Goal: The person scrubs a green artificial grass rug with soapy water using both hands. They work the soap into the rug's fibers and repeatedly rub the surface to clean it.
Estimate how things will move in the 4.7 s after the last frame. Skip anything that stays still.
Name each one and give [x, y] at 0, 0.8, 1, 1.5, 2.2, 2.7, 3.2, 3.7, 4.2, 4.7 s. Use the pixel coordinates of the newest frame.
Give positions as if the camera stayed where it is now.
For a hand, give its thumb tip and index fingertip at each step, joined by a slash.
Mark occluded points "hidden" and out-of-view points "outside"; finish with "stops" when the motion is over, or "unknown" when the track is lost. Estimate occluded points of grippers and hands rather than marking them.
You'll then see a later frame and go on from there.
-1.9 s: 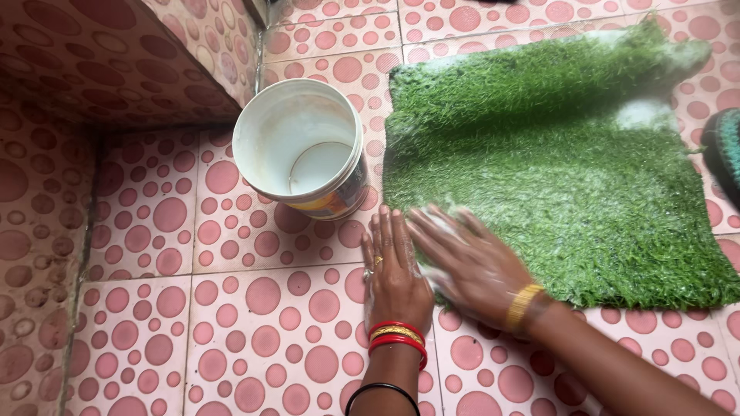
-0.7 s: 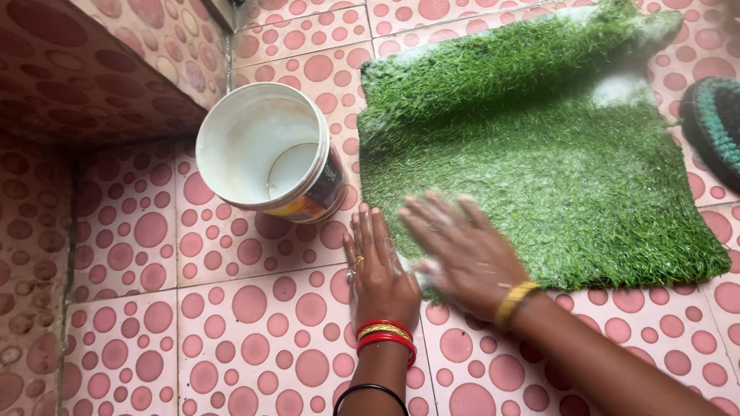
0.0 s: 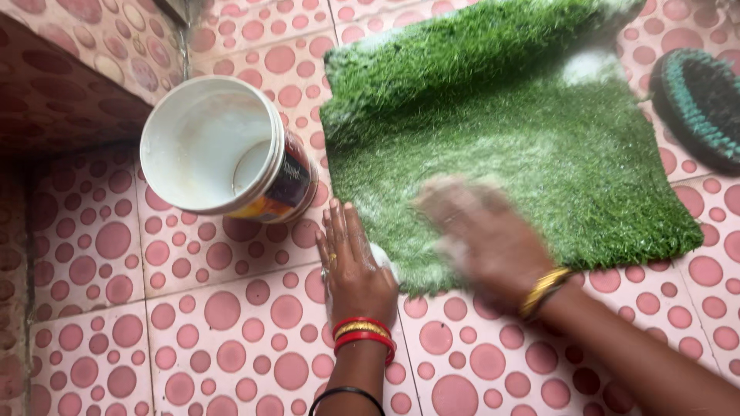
left hand: [377, 264]/[344, 205] [378, 268]/[344, 206] [379, 268]/[346, 207] [382, 267]/[350, 204] [367, 269]/[343, 217] [364, 273]/[348, 214] [376, 275]/[345, 215] [376, 261]/[341, 212] [371, 257]/[343, 214] [435, 230]/[404, 180]
right hand: [440, 246]/[425, 193] [503, 198]/[520, 139] [425, 216]/[444, 164] [524, 178]/[570, 119] [385, 259]/[350, 225] [391, 254]/[383, 196] [408, 265]/[386, 211] [406, 255]/[369, 221] [373, 231]/[344, 188] [433, 285]/[418, 246]

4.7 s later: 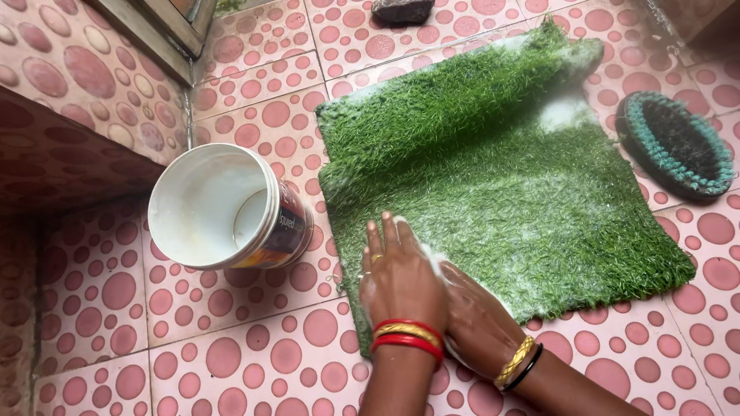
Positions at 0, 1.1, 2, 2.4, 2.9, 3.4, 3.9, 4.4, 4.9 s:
left hand: [428, 263]/[396, 216] [424, 260]/[384, 220] [404, 280]/[380, 219] [422, 267]/[388, 215] [430, 266]/[397, 216] [490, 275]/[498, 192] [508, 266]/[496, 200] [525, 255]/[498, 203] [526, 252]/[503, 200]
right hand: [429, 317]/[413, 279] [492, 257]/[512, 199] [447, 241]/[449, 192] [487, 257]/[523, 207] [576, 208]/[596, 156] [541, 255]/[544, 202] [529, 209]/[547, 165] [565, 201]/[590, 152] [577, 211]/[598, 161]

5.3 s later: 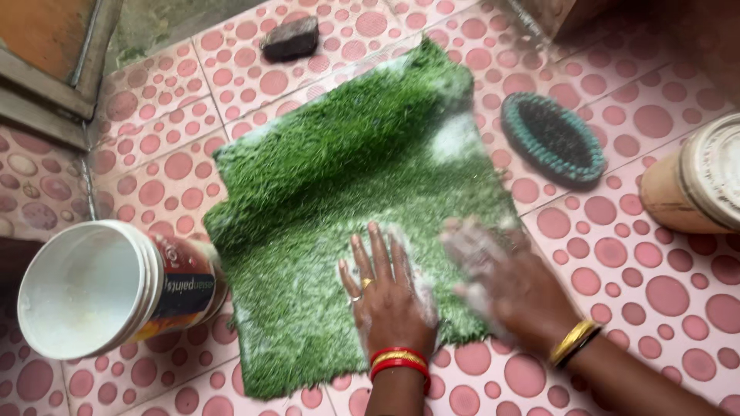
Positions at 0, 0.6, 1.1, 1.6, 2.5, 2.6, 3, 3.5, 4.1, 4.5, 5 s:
left hand: [424, 293]/[390, 231] [419, 287]/[390, 225] [418, 275]/[393, 222] [417, 280]/[388, 218] [368, 279]/[340, 222] [344, 279]/[294, 241] [371, 312]/[353, 249] [330, 319]/[258, 299] [354, 323]/[301, 284] [298, 283]/[250, 237] [307, 281]/[265, 226]
right hand: [457, 287]/[452, 253] [443, 282]/[432, 232] [398, 258]/[393, 216] [474, 244]/[494, 190] [441, 234]/[438, 182] [446, 229]/[441, 178] [378, 287]/[362, 239] [367, 287]/[356, 238] stops

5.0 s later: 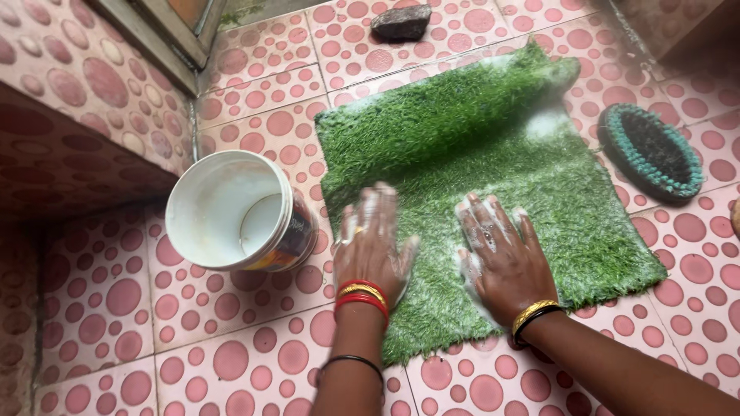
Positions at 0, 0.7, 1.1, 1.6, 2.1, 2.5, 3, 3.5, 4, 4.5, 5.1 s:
left hand: [415, 235]/[383, 180] [423, 239]/[381, 190] [408, 235]/[371, 180] [425, 240]/[387, 190] [426, 266]/[404, 204] [438, 278]/[412, 227] [454, 281]/[417, 222] [456, 284]/[432, 224] [459, 283]/[437, 225] [461, 269]/[427, 219] [436, 290]/[432, 246]

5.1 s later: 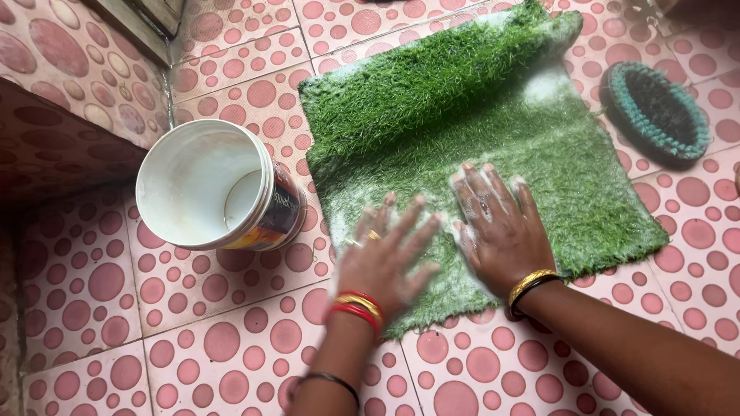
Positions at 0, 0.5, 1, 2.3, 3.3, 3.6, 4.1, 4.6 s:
left hand: [429, 270]/[425, 224] [438, 249]/[419, 192] [411, 246]/[377, 191] [386, 254]/[369, 207] [394, 253]/[370, 204] stops
right hand: [457, 230]/[455, 179] [457, 230]/[456, 179] [455, 231]/[456, 181] [426, 246]/[415, 195] [411, 261]/[401, 208] [489, 200]/[502, 152] [474, 210]/[480, 186] [412, 260]/[410, 210]

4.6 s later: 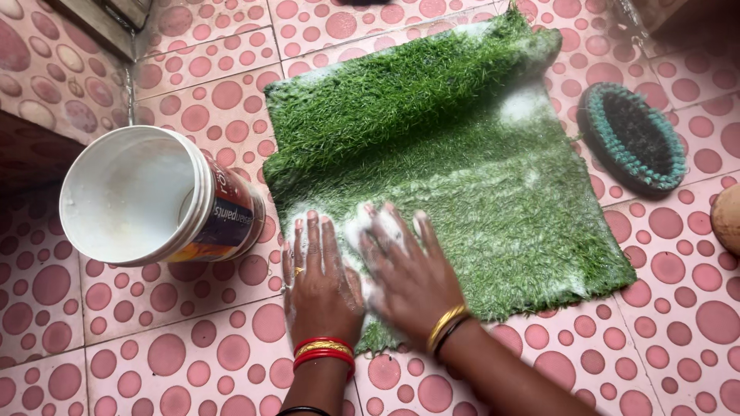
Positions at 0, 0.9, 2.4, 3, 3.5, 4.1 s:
right hand: [361, 279]/[361, 227] [470, 226]/[488, 177] [500, 199]/[537, 146] [487, 241]/[500, 187] [382, 280]/[380, 226] [371, 274]/[360, 228]

